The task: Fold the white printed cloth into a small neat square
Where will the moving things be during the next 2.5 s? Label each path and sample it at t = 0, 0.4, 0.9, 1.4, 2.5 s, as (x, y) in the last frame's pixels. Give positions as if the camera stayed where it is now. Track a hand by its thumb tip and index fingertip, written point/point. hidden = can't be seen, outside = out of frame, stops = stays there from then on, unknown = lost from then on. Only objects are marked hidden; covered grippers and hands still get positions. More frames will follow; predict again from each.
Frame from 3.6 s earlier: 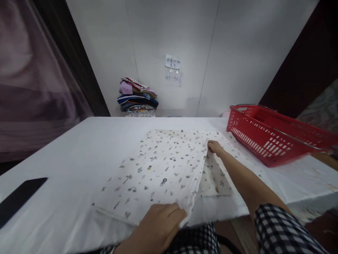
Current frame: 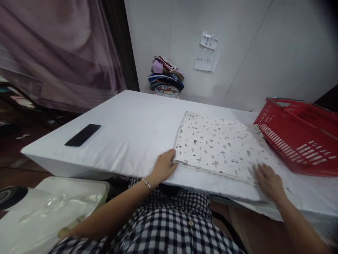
left hand: (175, 164)/(175, 152) (172, 156)/(174, 149) (164, 163)/(175, 154) (169, 166)/(175, 157) (165, 162)/(174, 156)
right hand: (253, 171)/(253, 165) (232, 172)/(232, 164) (228, 173)/(228, 165) (179, 131)/(185, 122) (173, 129)/(179, 125)

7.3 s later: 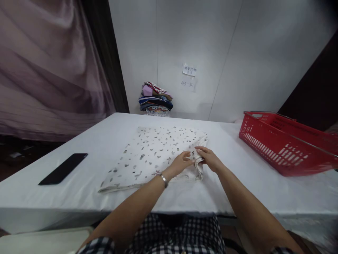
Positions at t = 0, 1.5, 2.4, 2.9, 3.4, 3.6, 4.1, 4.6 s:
white printed cloth: (158, 154) (167, 152) stops
left hand: (194, 162)/(192, 155) (203, 152)/(199, 159) (204, 156)/(204, 162) (203, 154)/(202, 160) (204, 157)/(204, 162) (204, 156)/(203, 162) (205, 155)/(202, 161) (201, 151)/(199, 158)
right hand: (198, 150)/(195, 148) (207, 156)/(210, 154) (205, 159)/(207, 155) (207, 158)/(208, 156) (206, 159)/(207, 156) (205, 159)/(207, 155) (206, 159)/(206, 157) (210, 155)/(211, 154)

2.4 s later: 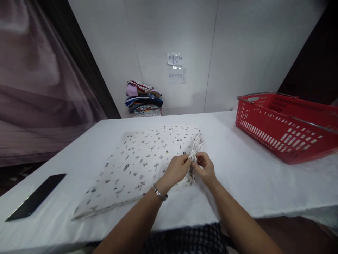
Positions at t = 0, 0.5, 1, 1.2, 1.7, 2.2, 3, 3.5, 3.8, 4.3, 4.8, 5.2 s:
left hand: (190, 160)/(192, 167) (190, 158)/(190, 165) (192, 161)/(192, 167) (191, 160)/(191, 167) (192, 159)/(189, 167) (187, 154)/(186, 163) (191, 158)/(191, 167) stops
right hand: (193, 163)/(196, 158) (195, 162)/(197, 158) (194, 163)/(196, 159) (194, 163)/(196, 158) (195, 163)/(195, 160) (200, 157)/(201, 155) (194, 162)/(193, 155) (198, 158)/(194, 155) (197, 159)/(195, 155) (194, 161)/(194, 155) (195, 160)/(194, 156) (193, 163)/(193, 156)

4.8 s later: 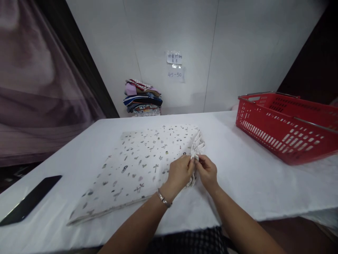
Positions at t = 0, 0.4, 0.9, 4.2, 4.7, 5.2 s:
white printed cloth: (146, 164) (146, 163) (146, 163) (149, 169) (146, 103) (157, 128)
left hand: (193, 160)/(193, 166) (192, 160)/(192, 168) (192, 158)/(192, 163) (62, 229)/(75, 205) (63, 73)/(76, 74) (84, 141)/(92, 138)
right hand: (196, 162)/(194, 158) (194, 164)/(193, 157) (197, 161)/(197, 156) (234, 179)/(232, 177) (223, 56)/(222, 52) (231, 122)/(229, 119)

